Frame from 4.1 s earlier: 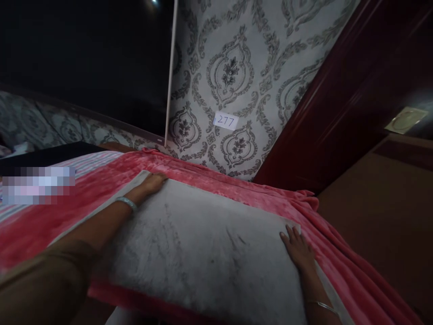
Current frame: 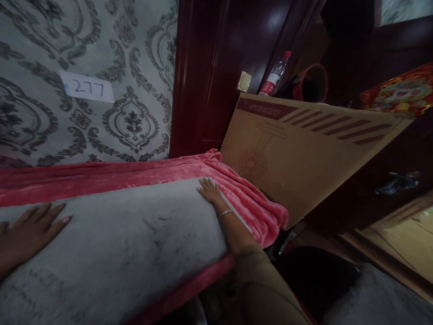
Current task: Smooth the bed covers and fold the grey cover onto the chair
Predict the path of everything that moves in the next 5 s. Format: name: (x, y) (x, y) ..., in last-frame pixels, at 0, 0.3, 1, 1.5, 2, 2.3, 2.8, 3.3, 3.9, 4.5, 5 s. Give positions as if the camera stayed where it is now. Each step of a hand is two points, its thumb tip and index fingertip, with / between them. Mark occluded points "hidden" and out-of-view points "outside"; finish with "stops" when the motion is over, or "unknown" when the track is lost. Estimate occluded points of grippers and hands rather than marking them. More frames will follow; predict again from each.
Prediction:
grey plush cover: (112, 244) (106, 253) (103, 261) (105, 265) (98, 261) (86, 265) (90, 270) (85, 268) (84, 261) (99, 246) (92, 263)
right hand: (197, 188)/(200, 180) (199, 187)/(203, 181) (196, 195)/(198, 186) (198, 194)/(200, 186) (186, 196)/(188, 187) (76, 279)/(65, 256) (129, 204)/(131, 192) (137, 238)/(131, 220) (175, 196)/(174, 186) (202, 187)/(204, 181) (127, 228)/(125, 212)

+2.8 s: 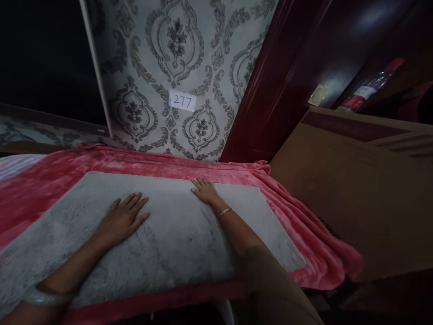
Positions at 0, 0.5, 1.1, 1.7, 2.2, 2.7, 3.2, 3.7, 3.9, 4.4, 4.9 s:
grey plush cover: (164, 230) (164, 227) (164, 222) (173, 215) (171, 225) (173, 233) (175, 235) (180, 236) (178, 237) (172, 241) (174, 233)
left hand: (145, 214)/(146, 199) (144, 211)/(144, 197) (190, 248)/(200, 226) (190, 243)/(200, 223) (188, 244)/(193, 220) (162, 208)/(167, 196) (155, 186)/(155, 177) (111, 207)/(114, 193) (114, 206)/(116, 193) (113, 208)/(118, 194) (117, 186)/(117, 177)
right hand: (191, 189)/(192, 180) (198, 219)/(194, 203) (225, 194)/(224, 185) (251, 192)/(252, 187) (193, 208)/(191, 195) (158, 255)/(149, 233) (159, 254)/(149, 234) (159, 254)/(150, 234) (140, 264)/(134, 239) outside/(17, 317) outside/(25, 312)

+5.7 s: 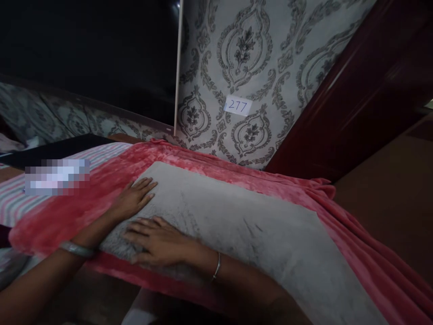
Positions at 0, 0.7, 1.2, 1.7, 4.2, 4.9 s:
grey plush cover: (213, 235) (205, 231) (205, 222) (206, 222) (208, 217) (208, 222)
left hand: (152, 195)/(156, 184) (153, 197)/(154, 183) (152, 194)/(153, 181) (187, 191)/(188, 180) unknown
right hand: (124, 269)/(120, 237) (185, 182)/(187, 172) (203, 193)/(204, 180) (224, 201)/(223, 189) (315, 263)/(317, 246) (310, 268)/(313, 251)

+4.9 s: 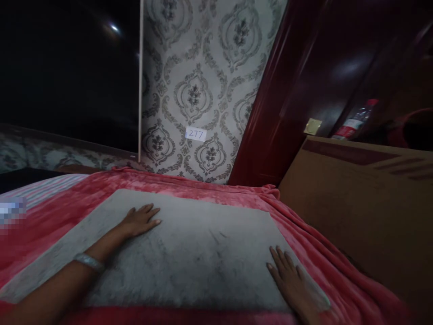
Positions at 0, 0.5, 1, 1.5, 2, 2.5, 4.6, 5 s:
grey plush cover: (177, 246) (187, 255) (183, 254) (180, 251) (178, 250) (179, 252) (179, 242) (179, 244)
left hand: (159, 222)/(159, 210) (139, 201)/(135, 193) (145, 199)/(140, 193) (164, 215)/(165, 204) (163, 213)/(158, 202) (161, 211)/(160, 201) (159, 204)/(158, 197) (161, 203)/(160, 197)

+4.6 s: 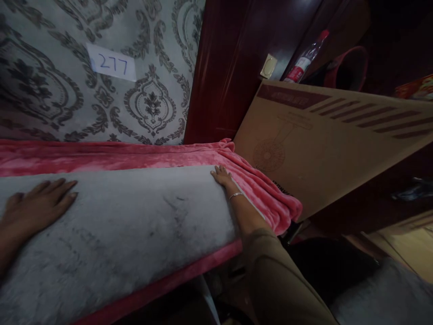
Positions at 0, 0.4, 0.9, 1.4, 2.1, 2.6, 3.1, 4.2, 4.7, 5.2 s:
grey plush cover: (125, 226) (123, 229) (122, 231) (124, 229) (113, 232) (116, 233) (114, 231) (117, 233) (122, 234) (117, 242)
left hand: (72, 190)/(71, 180) (73, 190)/(72, 181) (74, 190)/(72, 181) (73, 191)/(71, 182) (95, 228)/(102, 206) (93, 236)/(100, 211) (77, 231)/(74, 214) outside outside outside
right hand: (212, 171)/(215, 166) (205, 195)/(205, 184) (208, 194)/(208, 184) (209, 193)/(210, 184) (147, 233)/(137, 213) (169, 182)/(169, 172) (124, 218)/(116, 201) (66, 238)/(61, 218) (129, 188)/(134, 176) (22, 243)/(8, 226)

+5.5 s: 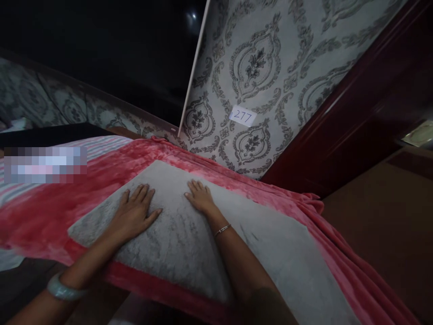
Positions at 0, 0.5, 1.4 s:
left hand: (158, 209)/(152, 191) (151, 214)/(147, 195) (132, 223)/(132, 204)
right hand: (184, 194)/(187, 183) (189, 194)/(193, 184) (172, 184)/(175, 175)

